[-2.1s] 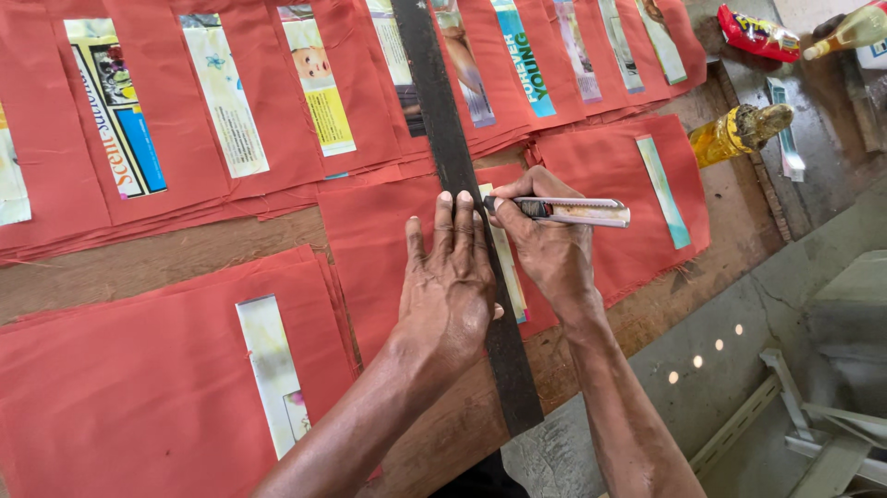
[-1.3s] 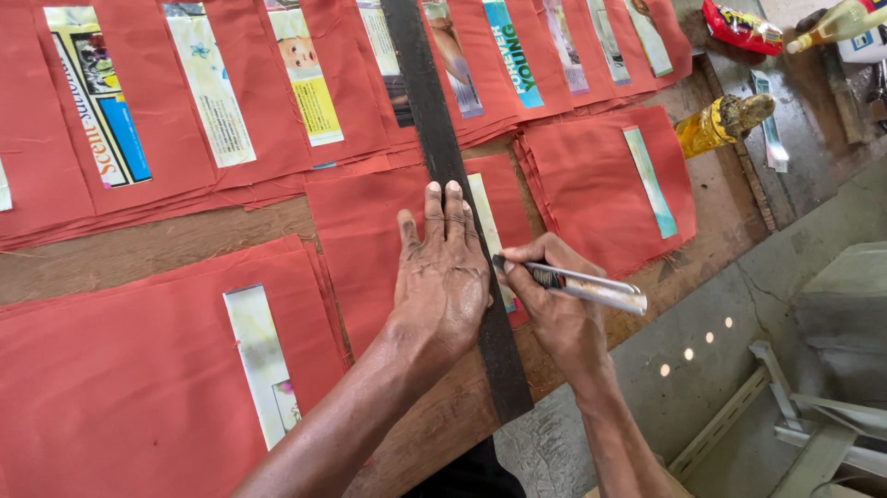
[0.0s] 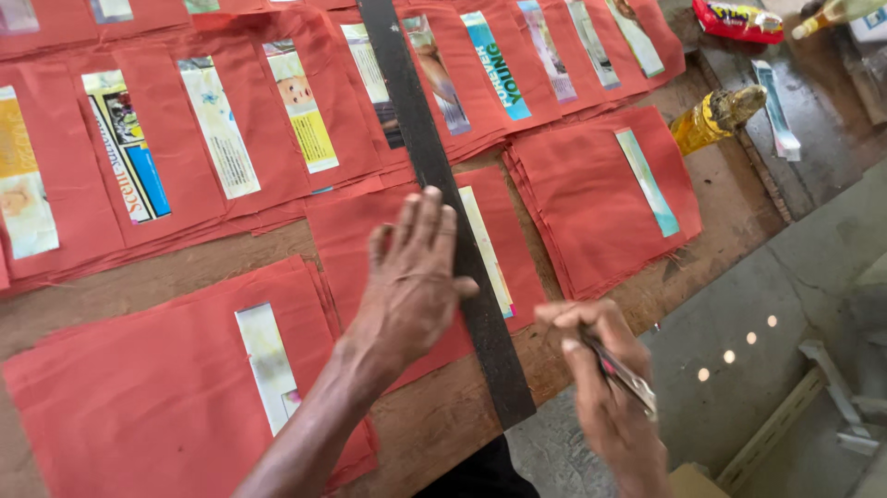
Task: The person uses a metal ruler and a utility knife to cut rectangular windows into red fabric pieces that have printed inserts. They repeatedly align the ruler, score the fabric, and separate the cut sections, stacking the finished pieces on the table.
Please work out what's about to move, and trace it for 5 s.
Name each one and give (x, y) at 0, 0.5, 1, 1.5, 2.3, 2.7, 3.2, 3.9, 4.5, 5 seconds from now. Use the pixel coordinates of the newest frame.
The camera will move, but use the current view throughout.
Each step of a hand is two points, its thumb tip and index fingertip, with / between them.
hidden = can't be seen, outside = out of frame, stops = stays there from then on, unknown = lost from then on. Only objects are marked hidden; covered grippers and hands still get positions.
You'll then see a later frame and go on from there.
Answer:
metal utility knife: (617, 369) (503, 371) (517, 358) (523, 320) (521, 287) (531, 276) (590, 293) (714, 195) (650, 267) (511, 368)
long dark metal ruler: (435, 180) (428, 150) (440, 166) (439, 159) stops
red fabric piece with pale cream strip: (423, 270) (426, 273) (373, 352) (374, 351) (410, 365) (408, 360) (446, 326) (600, 217) (609, 196) (609, 196)
left hand: (481, 279)/(444, 197) (383, 252)/(373, 260) (375, 305)/(332, 253) (368, 295)/(355, 283) (388, 332)/(380, 317) (405, 330)/(414, 273) (403, 298)/(401, 236) (559, 177)/(591, 143) (569, 257)/(612, 217) (356, 410)/(339, 386)
right hand: (565, 337)/(555, 337) (490, 399)/(522, 368) (495, 392)/(541, 363) (495, 329)/(502, 323) (480, 323)/(495, 303) (484, 303)/(485, 287) (546, 308)/(545, 299) (706, 196)/(710, 207) (605, 264)/(589, 253) (460, 368)/(421, 362)

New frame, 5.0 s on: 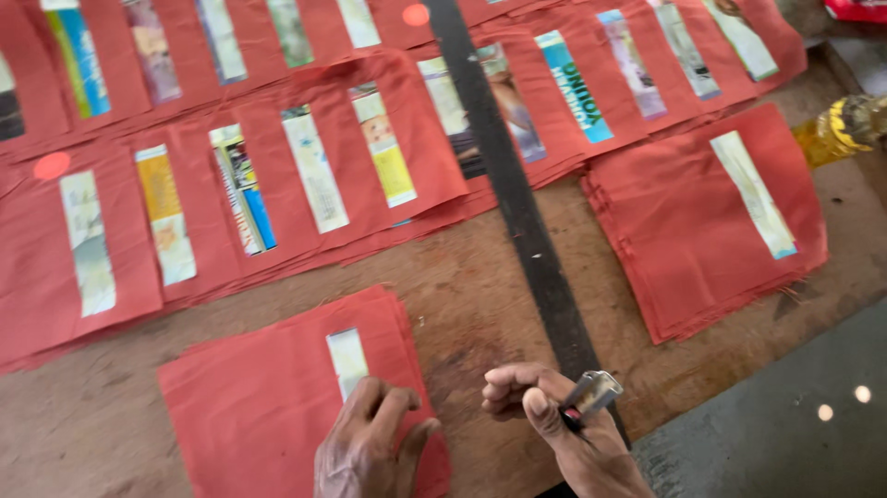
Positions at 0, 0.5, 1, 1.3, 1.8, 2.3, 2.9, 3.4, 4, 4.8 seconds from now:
metal utility knife: (589, 400) (490, 392) (570, 406) (602, 432) (673, 388) (690, 383) (747, 364) (752, 377) (638, 414) (601, 432)
long dark metal ruler: (513, 191) (513, 191) (513, 191) (513, 191) (526, 197) (535, 198) (572, 192) (579, 199) (530, 219) (503, 223)
red fabric piece with white picture strip: (294, 412) (306, 413) (297, 381) (428, 365) (445, 354) (462, 356) (462, 356) (462, 356) (498, 310) (497, 296)
left hand: (431, 425)/(416, 401) (377, 405)/(374, 396) (360, 372)/(363, 366) (515, 357)/(503, 325) (477, 355)/(470, 296) (480, 199)/(466, 149) (475, 205)/(455, 150) (478, 325)/(466, 275) (494, 302)/(472, 218) (485, 286)/(493, 233)
right hand: (534, 397)/(494, 384) (452, 401)/(430, 387) (536, 409)/(560, 379) (583, 441)/(645, 411) (661, 415)/(645, 419) (666, 413)/(649, 407) (721, 399)/(692, 388) (727, 410)/(687, 390) (605, 441)/(588, 411) (573, 444)/(569, 438)

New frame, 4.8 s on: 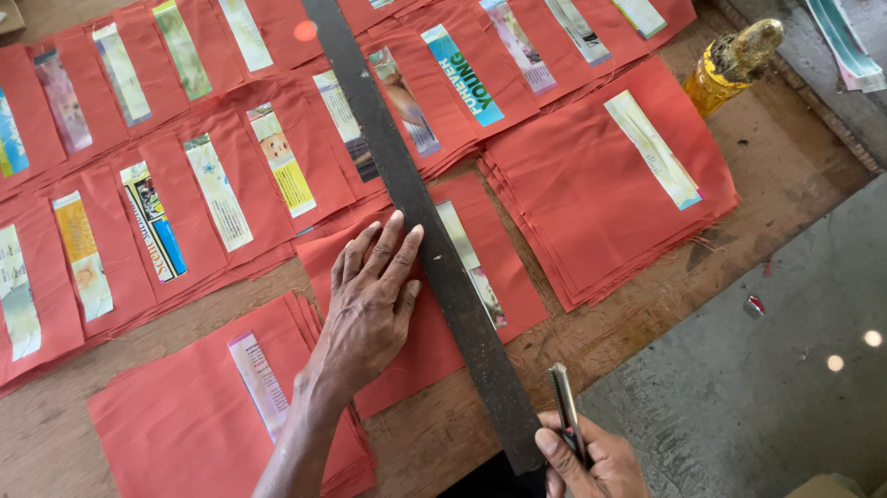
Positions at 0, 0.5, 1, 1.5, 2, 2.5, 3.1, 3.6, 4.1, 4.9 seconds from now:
metal utility knife: (568, 414) (573, 413) (577, 409) (581, 410) (580, 413) (560, 438) (563, 427) (639, 290) (546, 215) (544, 214)
left hand: (416, 283)/(416, 230) (415, 282)/(416, 234) (438, 294)/(418, 232) (439, 296)/(419, 233) (440, 295)/(419, 235) (473, 335)/(426, 236) (477, 338)/(429, 238) (483, 323)/(443, 225) (496, 320)/(449, 230) (499, 318)/(453, 229)
right hand: (540, 429)/(540, 424) (541, 427)/(541, 426) (544, 431)/(550, 436) (544, 429)/(552, 439) (546, 429)/(557, 441) (528, 465)/(556, 400) (530, 466)/(558, 400) (582, 275)/(561, 271) (485, 214)/(487, 204) (481, 214)/(485, 209)

